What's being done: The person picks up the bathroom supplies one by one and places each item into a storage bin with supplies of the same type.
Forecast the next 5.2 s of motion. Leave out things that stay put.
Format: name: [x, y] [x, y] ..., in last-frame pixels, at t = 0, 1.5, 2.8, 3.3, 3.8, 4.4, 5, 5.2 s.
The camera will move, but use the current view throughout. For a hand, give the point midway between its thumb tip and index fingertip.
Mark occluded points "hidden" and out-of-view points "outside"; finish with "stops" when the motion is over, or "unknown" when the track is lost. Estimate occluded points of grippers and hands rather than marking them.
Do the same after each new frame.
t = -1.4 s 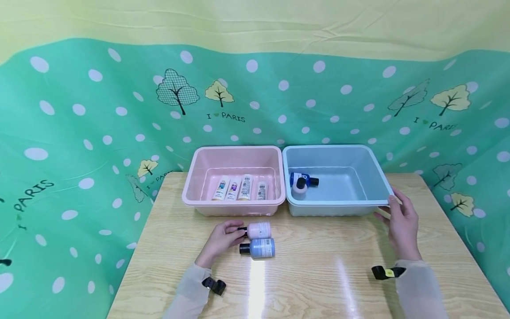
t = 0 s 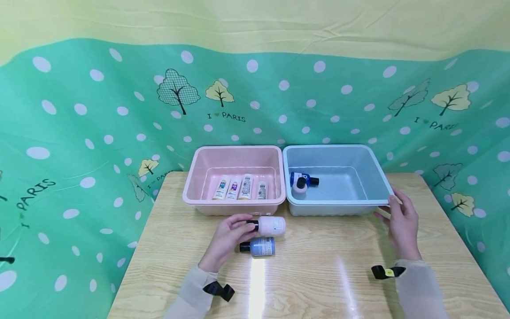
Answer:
pale pink bottle with black cap: [269, 226] [336, 151] [338, 180] stops
left hand: [250, 224] [318, 143] [326, 144] [317, 151] [279, 179] [246, 218] [239, 239] [240, 241]

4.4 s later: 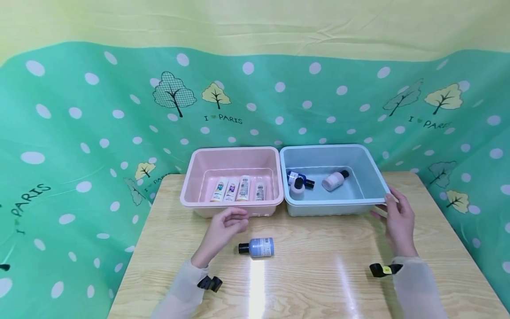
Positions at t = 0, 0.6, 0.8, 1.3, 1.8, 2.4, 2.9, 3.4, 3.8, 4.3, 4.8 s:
light blue bottle with black cap: [258, 247] [258, 247] [258, 247] [258, 247] [260, 247] [264, 244] [275, 235] [286, 214] [294, 189] [318, 151] [332, 148]
left hand: [244, 219] [237, 240] [239, 242] [243, 246] [244, 244] [247, 240] [257, 231] [267, 208] [274, 182] [300, 144] [318, 138]

